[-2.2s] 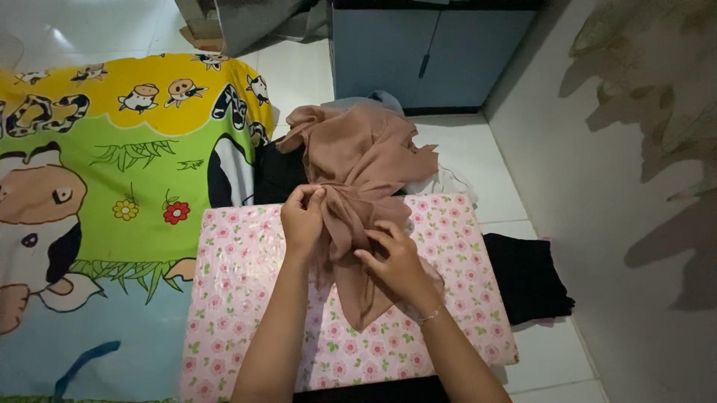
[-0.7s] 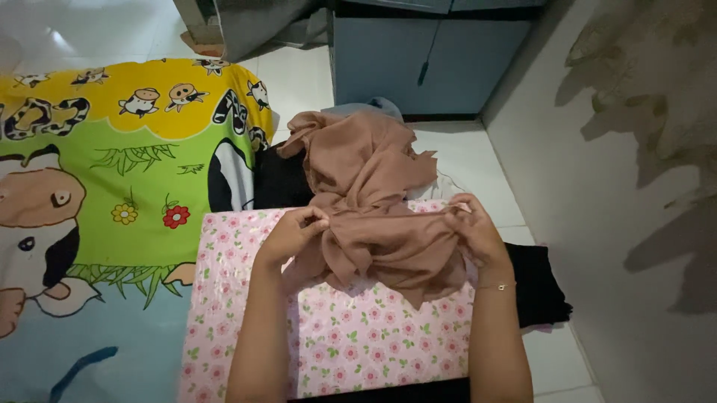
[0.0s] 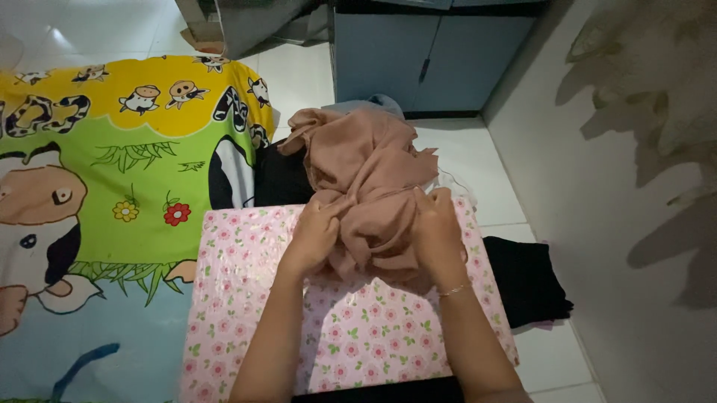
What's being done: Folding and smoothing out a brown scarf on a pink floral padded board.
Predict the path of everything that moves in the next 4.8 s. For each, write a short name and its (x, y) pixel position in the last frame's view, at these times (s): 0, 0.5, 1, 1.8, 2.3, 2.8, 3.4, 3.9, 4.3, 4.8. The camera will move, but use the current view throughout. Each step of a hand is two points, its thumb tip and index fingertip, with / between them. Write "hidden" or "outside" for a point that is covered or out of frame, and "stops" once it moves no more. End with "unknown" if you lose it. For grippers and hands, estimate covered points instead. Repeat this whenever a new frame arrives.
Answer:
left hand: (334, 217)/(353, 200) (347, 251)/(375, 243) (359, 246)/(381, 231) (356, 225)/(356, 200) (347, 222)/(354, 218) (319, 205)/(308, 216) (296, 196)/(293, 210) (308, 210)/(295, 211) (311, 212)/(296, 209) (317, 220)/(306, 224)
right hand: (415, 208)/(414, 189) (410, 203)/(410, 198) (429, 192)/(430, 172) (388, 224)/(376, 210) (380, 232)/(384, 212) (421, 238)/(420, 227) (432, 241)/(425, 225) (440, 242)/(435, 226) (458, 220)/(462, 215) (449, 195)/(449, 191)

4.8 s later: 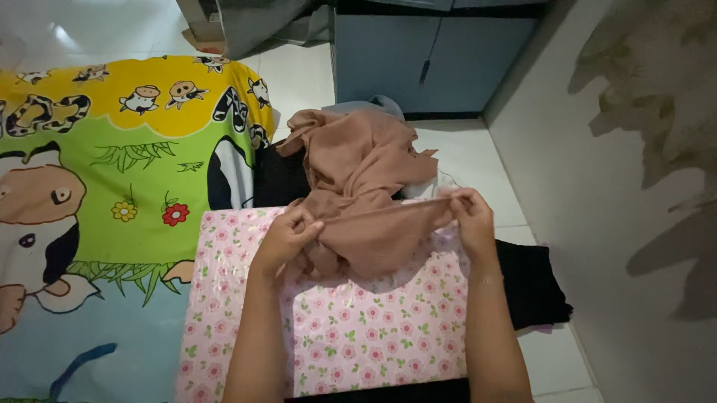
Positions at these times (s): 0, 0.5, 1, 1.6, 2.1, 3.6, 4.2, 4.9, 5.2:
left hand: (319, 224)/(308, 228) (332, 219)/(319, 231) (334, 217)/(326, 225) (353, 229)/(348, 208) (335, 253)/(335, 237) (308, 232)/(309, 219) (288, 227)/(293, 215) (332, 205)/(338, 203) (347, 210)/(333, 196)
right hand: (452, 200)/(452, 196) (405, 195)/(418, 193) (408, 200)/(427, 193) (361, 239)/(357, 222) (396, 224)/(394, 207) (405, 228)/(402, 216) (402, 239)/(392, 223) (361, 288)/(351, 276) (372, 290)/(344, 269)

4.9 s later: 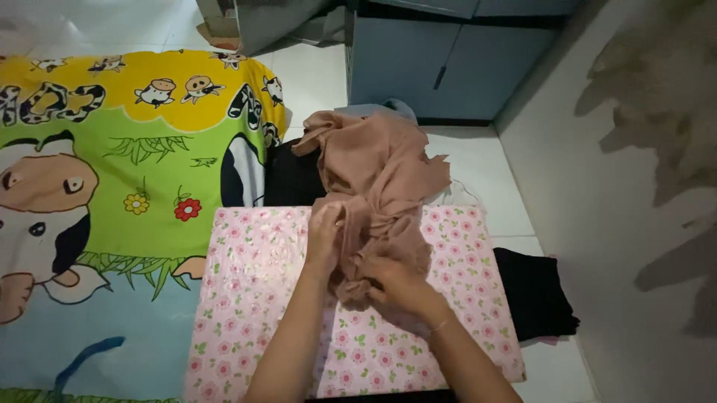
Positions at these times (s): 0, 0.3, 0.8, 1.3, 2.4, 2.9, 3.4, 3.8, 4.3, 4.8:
brown scarf: (375, 201) (378, 203) (380, 195) (380, 193) (377, 198) (383, 200) (388, 199) (389, 204) stops
left hand: (343, 206)/(349, 205) (357, 213)/(344, 198) (392, 230)/(382, 191) (390, 222)/(385, 197) (395, 248)/(404, 200) (340, 237)/(349, 220) (330, 215)/(332, 222) (331, 244)/(335, 222) (309, 214)/(313, 208) (367, 249)/(362, 242)
right hand: (369, 292)/(360, 278) (381, 294)/(353, 272) (405, 252)/(397, 250) (399, 240)/(405, 232) (406, 235)/(411, 224) (448, 200)/(453, 198) (469, 192)/(474, 189) (476, 193)/(482, 190) (493, 188)/(498, 186) (487, 189)/(492, 188)

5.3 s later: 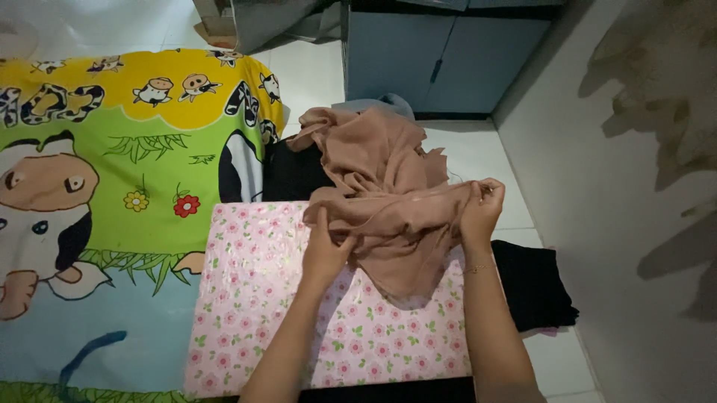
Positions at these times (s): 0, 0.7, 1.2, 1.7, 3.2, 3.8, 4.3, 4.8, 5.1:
brown scarf: (392, 199) (382, 187) (378, 197) (378, 201) (351, 155) (383, 194) (391, 201) (396, 208) (397, 209)
left hand: (356, 232)/(326, 207) (283, 182)/(260, 151) (299, 225)/(296, 222) (297, 229)/(293, 210) (255, 156)/(252, 154) (269, 207)/(269, 195) (279, 217)/(274, 207) (269, 232)/(263, 214) (273, 231)/(266, 209)
right hand: (475, 182)/(480, 183) (511, 167)/(515, 168) (482, 202)/(486, 202) (472, 215)/(476, 214) (447, 149)/(451, 147) (528, 184)/(528, 184) (504, 213)/(506, 213) (512, 214)/(514, 214) (495, 217)/(498, 215)

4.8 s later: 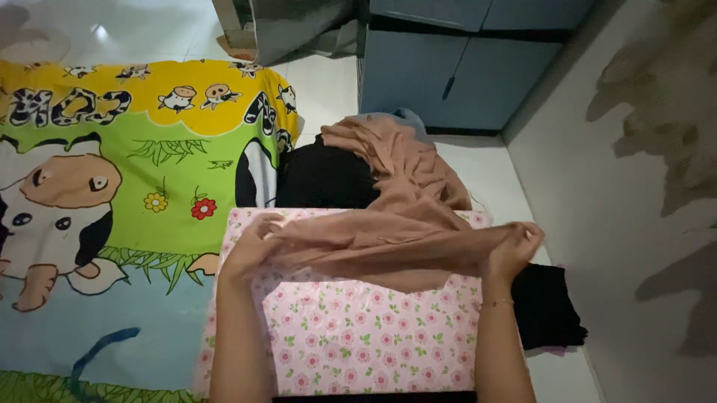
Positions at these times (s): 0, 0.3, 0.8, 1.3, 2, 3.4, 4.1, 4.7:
brown scarf: (406, 215) (406, 216) (403, 209) (401, 216) (404, 216) (374, 208) (363, 164) (374, 216)
left hand: (280, 235)/(275, 217) (284, 233)/(279, 212) (381, 270)/(381, 254) (308, 229)/(311, 216) (335, 252)/(326, 235) (313, 240)/(315, 227) (283, 159)/(282, 141) (324, 259)/(331, 245)
right hand: (520, 225)/(522, 225) (503, 227)/(506, 225) (492, 230)/(497, 228) (525, 236)/(528, 235) (530, 238)/(530, 237) (404, 205)/(409, 204) (430, 156)/(424, 141) (429, 270)/(435, 266)

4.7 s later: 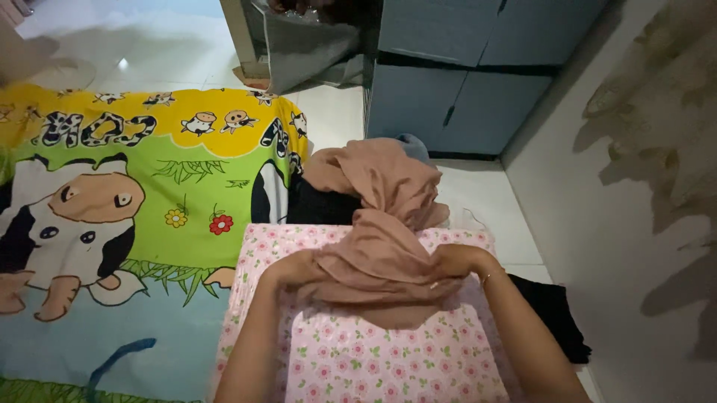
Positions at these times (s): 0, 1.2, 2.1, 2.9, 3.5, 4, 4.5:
brown scarf: (381, 232) (362, 204) (326, 174) (360, 201) (366, 239) (361, 247) (355, 236)
left hand: (333, 271)/(339, 259) (351, 225)/(341, 200) (310, 193)/(306, 180) (323, 217)/(325, 208) (337, 300)/(349, 276) (348, 212)/(350, 212) (293, 196)/(295, 189)
right hand: (433, 284)/(439, 282) (400, 213)/(404, 202) (347, 162)/(340, 151) (434, 209)/(433, 196) (435, 302)/(431, 261) (351, 226)/(362, 216) (405, 213)/(399, 222)

